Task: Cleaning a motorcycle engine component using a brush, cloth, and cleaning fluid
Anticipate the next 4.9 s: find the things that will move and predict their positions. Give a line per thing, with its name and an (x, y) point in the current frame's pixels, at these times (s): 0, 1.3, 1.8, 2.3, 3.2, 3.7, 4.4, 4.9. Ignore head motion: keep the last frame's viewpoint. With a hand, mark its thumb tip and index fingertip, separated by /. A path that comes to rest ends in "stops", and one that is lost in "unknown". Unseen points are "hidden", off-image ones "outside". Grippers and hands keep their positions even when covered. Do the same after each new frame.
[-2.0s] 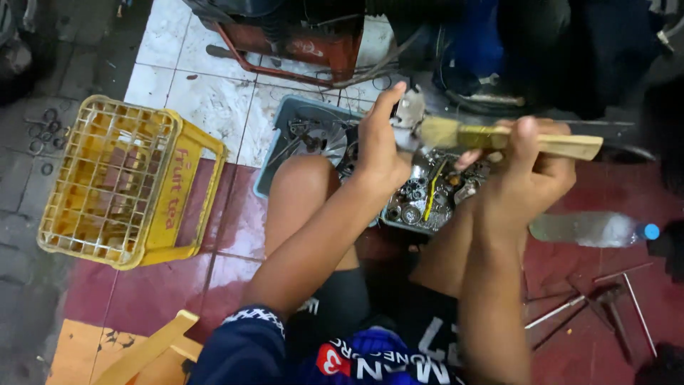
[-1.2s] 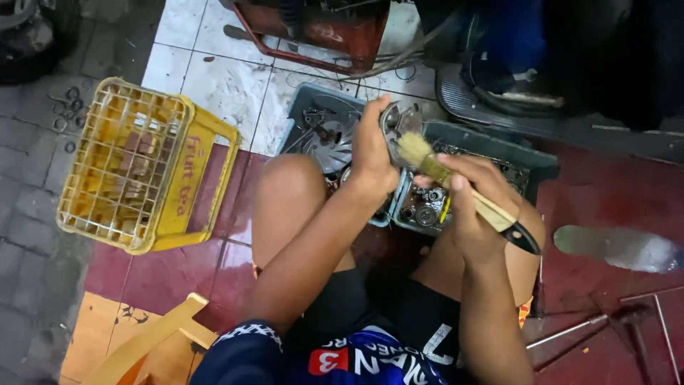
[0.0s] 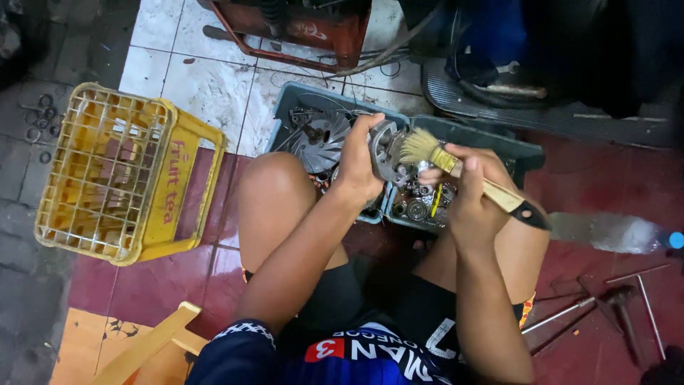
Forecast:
wooden-handled paintbrush: (477, 180) (456, 216) stops
silver metal engine housing: (391, 152) (386, 161) (394, 156) (395, 151) (405, 169) (411, 179) (405, 183) (401, 185)
dark cleaning cloth: (604, 56) (604, 56) (628, 63) (563, 91) (394, 165) (451, 134) (382, 163) (431, 208)
left hand: (380, 118)/(390, 130) (374, 130)/(387, 137) (381, 129)/(391, 134) (382, 122)/(394, 130) (414, 142)/(422, 140) (419, 145)/(420, 158) (394, 120)/(408, 118) (414, 140)/(423, 149)
right hand: (465, 162)/(438, 166) (489, 179)/(501, 188) (596, 48)/outside unknown

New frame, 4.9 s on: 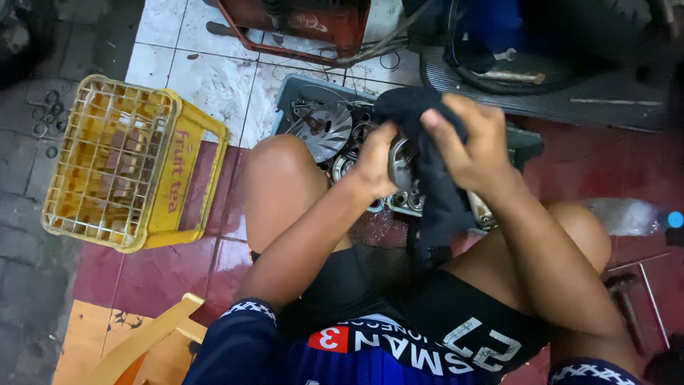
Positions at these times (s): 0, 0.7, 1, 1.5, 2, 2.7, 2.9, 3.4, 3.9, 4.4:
silver metal engine housing: (402, 163) (395, 152) (419, 158) (408, 137) (375, 129) (393, 134) (393, 136) (396, 139) (405, 145) (391, 120)
dark cleaning cloth: (430, 160) (413, 138) (448, 125) (545, 104) (428, 148) (450, 151) (430, 151) (434, 156) (458, 170) (515, 110)
left hand: (413, 116)/(422, 126) (407, 130)/(412, 143) (420, 126)/(416, 145) (392, 104)/(406, 117) (371, 94)/(371, 115) (383, 95)/(383, 115) (392, 97)/(399, 117) (395, 104)/(396, 125) (404, 104)/(396, 126) (369, 92)/(397, 99)
right hand: (420, 118)/(436, 122) (417, 111)/(401, 135) (500, 67)/(459, 94) (622, 21)/(564, 3) (420, 154)/(423, 112) (436, 141)/(443, 105) (416, 159)/(421, 127) (414, 154)/(430, 140) (433, 139)/(451, 122) (533, 73)/(559, 56)

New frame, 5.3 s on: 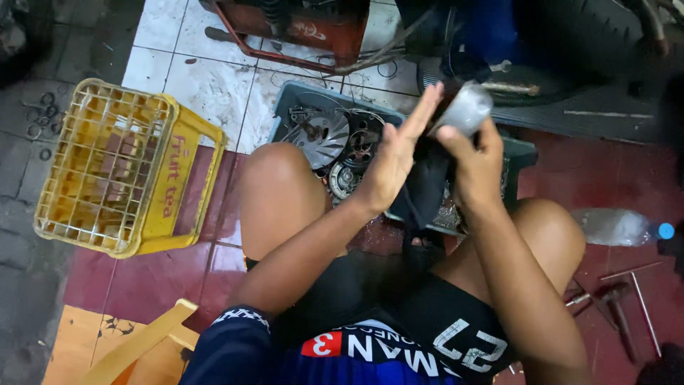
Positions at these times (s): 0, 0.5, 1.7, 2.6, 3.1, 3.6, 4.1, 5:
silver metal engine housing: (463, 110) (506, 108) (495, 84) (512, 111) (499, 102) (445, 130) (470, 123) (466, 127)
dark cleaning cloth: (425, 176) (467, 163) (455, 152) (444, 145) (447, 147) (416, 174) (412, 180) (435, 189)
left hand: (390, 128)/(427, 88) (448, 158)/(435, 116) (477, 180)/(425, 134) (441, 145)/(444, 126) (434, 138)/(452, 107) (386, 123)/(384, 86) (426, 126)/(454, 122) (439, 135)/(425, 94)
right hand: (437, 132)/(453, 110) (524, 123)/(487, 101) (504, 92)/(488, 85) (538, 113)/(502, 84) (516, 110)/(477, 69) (465, 133)/(437, 120) (499, 128)/(441, 132) (481, 131)/(449, 123)

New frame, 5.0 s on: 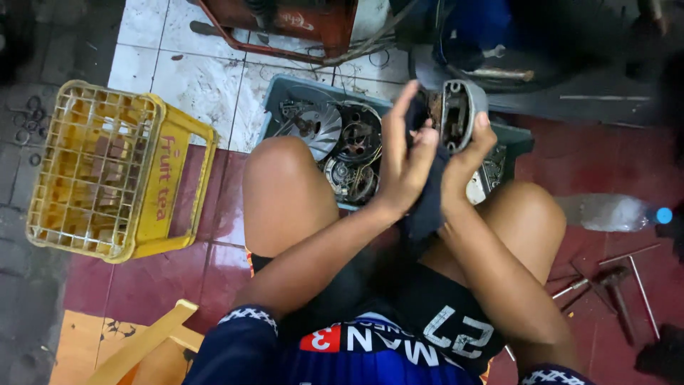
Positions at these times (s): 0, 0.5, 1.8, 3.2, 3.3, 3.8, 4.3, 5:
silver metal engine housing: (458, 115) (492, 106) (447, 103) (384, 94) (401, 99) (410, 114) (392, 111) (415, 124)
dark cleaning cloth: (427, 182) (439, 176) (421, 154) (363, 140) (376, 141) (371, 158) (370, 164) (364, 164)
left hand: (429, 126)/(414, 83) (404, 103)/(398, 86) (438, 153)/(418, 114) (377, 91)/(385, 103) (389, 97)/(392, 108) (385, 123)/(387, 105) (361, 111)/(367, 116) (392, 144)/(399, 128)
right hand: (473, 120)/(441, 112) (519, 112)/(453, 130) (470, 126)/(463, 73) (435, 170)/(439, 150) (442, 154)/(446, 130) (394, 157)/(394, 137) (393, 191)/(403, 141) (364, 199)/(370, 136)

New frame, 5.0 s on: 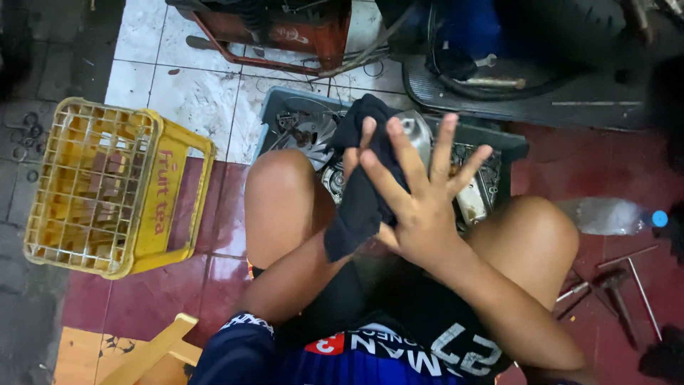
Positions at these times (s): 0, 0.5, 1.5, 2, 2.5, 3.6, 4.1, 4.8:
silver metal engine housing: (413, 136) (437, 153) (424, 136) (385, 133) (425, 142) (498, 129) (481, 146) (450, 136)
dark cleaning cloth: (363, 176) (389, 188) (389, 141) (347, 172) (382, 145) (382, 172) (416, 156) (421, 158)
left hand: (390, 157)/(397, 140) (386, 165)/(400, 141) (371, 112)/(390, 138) (345, 111)/(361, 143) (393, 162)/(393, 147) (361, 140)/(366, 142) (389, 190)/(409, 156) (406, 195)/(407, 143)
right hand: (364, 214)/(368, 152) (392, 217)/(379, 185) (404, 178)/(395, 202) (424, 145)/(421, 108) (425, 156)/(401, 131) (555, 92)/(496, 103) (506, 106)/(479, 123) (464, 118)/(458, 133)

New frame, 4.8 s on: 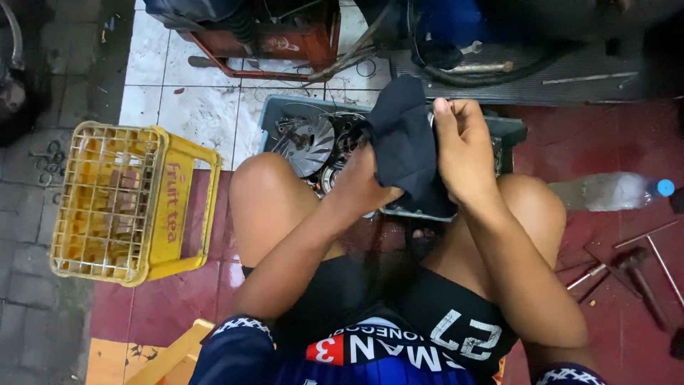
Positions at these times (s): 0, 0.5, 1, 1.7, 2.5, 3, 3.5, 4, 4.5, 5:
silver metal engine housing: (432, 120) (445, 121) (445, 132) (446, 153) (406, 139) (440, 125) (476, 110) (478, 120) (428, 157) (401, 205)
dark cleaning cloth: (406, 144) (415, 150) (414, 152) (345, 114) (384, 162) (399, 157) (394, 164) (404, 197) (388, 194) (391, 146)
left hand: (396, 183)/(391, 131) (421, 163)/(419, 128) (420, 146)/(413, 132) (331, 129)/(340, 145) (381, 147)/(388, 160) (380, 150)/(385, 162) (385, 151)/(389, 160) (393, 171)/(395, 179) (387, 157)/(388, 163) (379, 138)/(379, 141)
right hand: (442, 101)/(440, 116) (447, 95)/(432, 112) (434, 113)/(426, 124) (469, 125)/(443, 118) (419, 130)/(416, 120) (446, 113)/(432, 118) (492, 96)/(480, 103) (516, 101)/(497, 103) (464, 140)/(444, 139) (426, 200)/(409, 198)

